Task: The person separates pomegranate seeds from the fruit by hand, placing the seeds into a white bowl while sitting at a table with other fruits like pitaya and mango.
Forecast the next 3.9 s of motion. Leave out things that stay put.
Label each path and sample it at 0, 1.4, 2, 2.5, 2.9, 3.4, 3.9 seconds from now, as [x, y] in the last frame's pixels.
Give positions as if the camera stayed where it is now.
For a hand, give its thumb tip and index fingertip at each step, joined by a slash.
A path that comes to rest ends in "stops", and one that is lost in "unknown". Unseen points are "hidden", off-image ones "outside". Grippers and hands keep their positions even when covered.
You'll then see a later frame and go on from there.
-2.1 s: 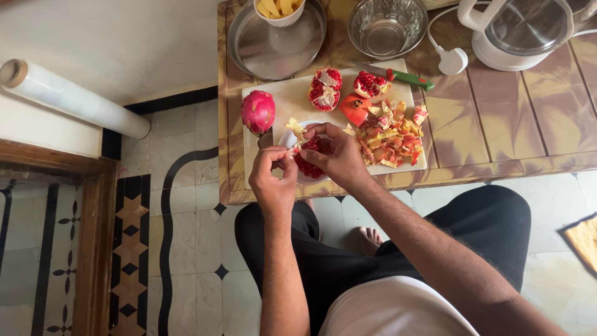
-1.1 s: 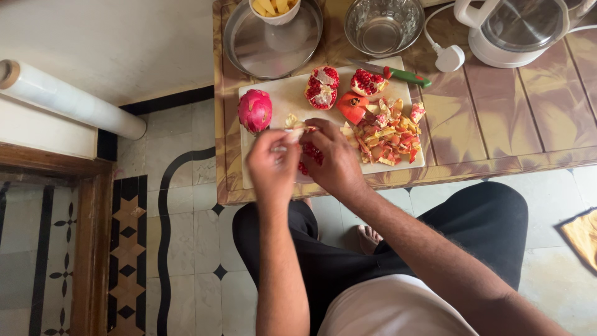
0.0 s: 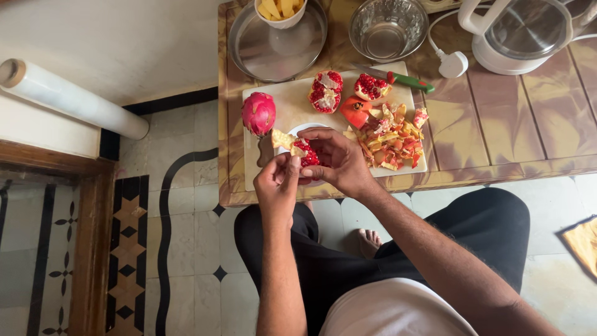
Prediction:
left hand: [293, 158]/[297, 157] [291, 149]/[296, 150] [296, 149]/[294, 147] [294, 145]/[289, 142] [290, 148]/[297, 152] [291, 145]/[297, 155] [303, 154]/[297, 145]
right hand: [306, 174]/[305, 135] [310, 151]/[302, 137] [305, 153]/[302, 132] [305, 152]/[305, 133] [316, 149]/[305, 139] [308, 163]/[297, 135] [317, 147]/[304, 141]

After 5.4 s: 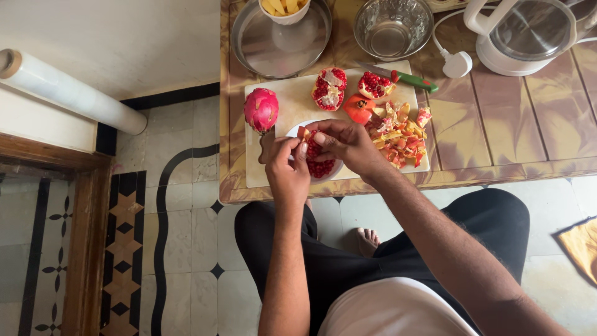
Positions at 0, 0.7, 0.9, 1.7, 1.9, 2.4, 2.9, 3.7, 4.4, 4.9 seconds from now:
pomegranate chunk with red seeds: [310, 141] [311, 142] [312, 139] [319, 142] [323, 137] [326, 143] [322, 143] [320, 143] [328, 137] hidden
yellowish pomegranate rind strip: hidden hidden hidden [288, 146] [289, 148] [290, 148] [295, 147] [294, 149] [288, 145] [309, 153]
left hand: [306, 141]/[301, 140] [303, 140]/[300, 137] [308, 147]/[300, 134] [286, 145]/[287, 137] [282, 148]/[283, 139] [294, 147]/[289, 145] [296, 148]/[291, 144] [294, 150]/[290, 146] [285, 150]/[277, 148] [303, 140]/[288, 127]
right hand: [318, 135]/[306, 130] [321, 131]/[307, 129] [320, 137]/[308, 124] [326, 143]/[313, 135] [322, 141]/[314, 128] [314, 150]/[308, 142] [305, 150]/[307, 139] [305, 150]/[307, 142] [313, 141]/[312, 138] [312, 137]/[311, 139]

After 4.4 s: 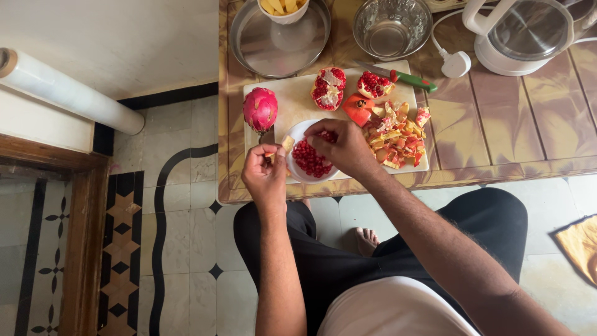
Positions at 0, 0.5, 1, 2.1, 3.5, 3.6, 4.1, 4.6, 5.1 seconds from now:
pomegranate chunk with red seeds: [326, 137] hidden hidden [307, 139] [306, 145] [306, 145] [306, 145] [305, 148] [307, 150]
yellowish pomegranate rind strip: [286, 145] [308, 153] [379, 109] hidden hidden hidden hidden hidden hidden
left hand: [284, 150]/[276, 147] [302, 140]/[287, 127] [299, 142]/[287, 125] [311, 154]/[298, 135] [308, 154]/[297, 140] [306, 153]/[296, 140] [308, 153]/[297, 139] [310, 155]/[302, 143] [299, 149]/[295, 142]
right hand: [312, 141]/[311, 138] [310, 136]/[310, 139] [390, 108]/[391, 110] [315, 149]/[310, 123] [323, 132]/[307, 128] [324, 133]/[306, 130] [325, 128]/[307, 130] [312, 140]/[302, 140] [315, 139]/[304, 141]

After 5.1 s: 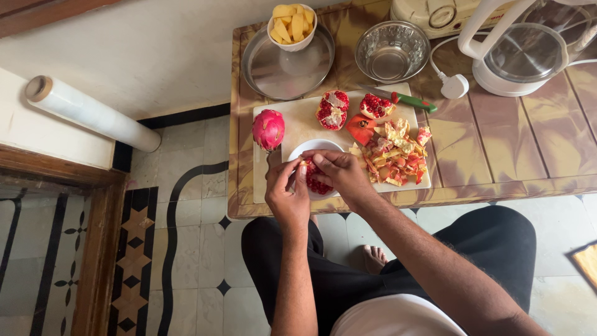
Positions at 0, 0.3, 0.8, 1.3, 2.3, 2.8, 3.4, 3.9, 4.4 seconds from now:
pomegranate chunk with red seeds: [310, 168] [307, 167] [306, 167] [306, 166] [304, 169] [295, 167] [302, 158] stops
left hand: [302, 167]/[298, 161] [300, 168]/[297, 160] [298, 169]/[296, 160] [298, 171]/[296, 160] [296, 169]/[294, 159] [289, 168]/[287, 160] [302, 170]/[293, 160] stops
right hand: [318, 158]/[307, 159] [313, 159]/[305, 158] [315, 150]/[305, 159] [312, 152]/[304, 158] [306, 159]/[301, 160] [312, 151]/[305, 148] [310, 166]/[305, 147] [311, 161]/[305, 155] [306, 162]/[304, 155]

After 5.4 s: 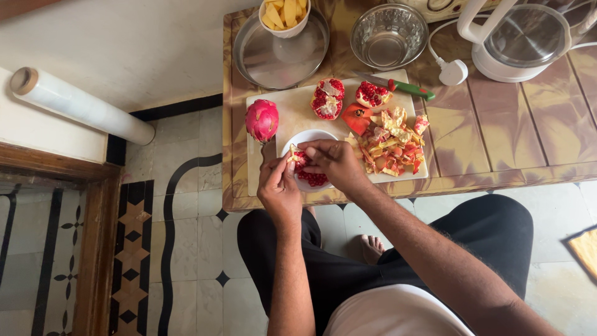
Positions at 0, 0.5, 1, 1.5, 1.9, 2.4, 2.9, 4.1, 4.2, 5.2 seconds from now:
left hand: [292, 163]/[288, 151] [291, 162]/[288, 151] [279, 160]/[280, 153] [284, 159]/[287, 157] [300, 162]/[291, 151] [298, 161]/[294, 152] [300, 159]/[293, 149] [297, 165]/[293, 153] stops
right hand: [308, 151]/[301, 149] [307, 145]/[300, 148] [307, 154]/[299, 151] [307, 165]/[299, 148] [312, 152]/[306, 148] [314, 151]/[307, 144] [315, 150]/[309, 147] [324, 146]/[318, 141] [327, 145]/[319, 142] [320, 151]/[316, 149]

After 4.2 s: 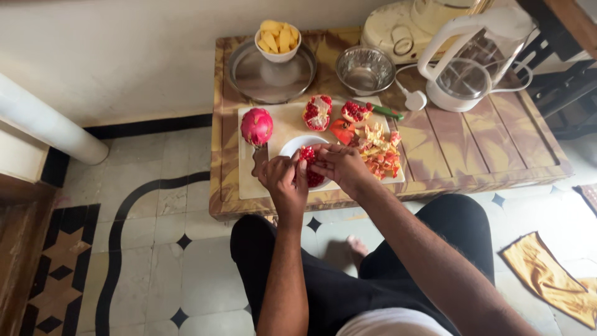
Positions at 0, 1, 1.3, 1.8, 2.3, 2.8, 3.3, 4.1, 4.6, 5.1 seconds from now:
right hand: [324, 149]/[315, 147] [322, 152]/[316, 152] [322, 151]/[317, 151] [319, 152]/[310, 155] [316, 154]/[310, 153] [318, 149]/[311, 155] [315, 155]/[310, 149] [314, 147]/[308, 151] stops

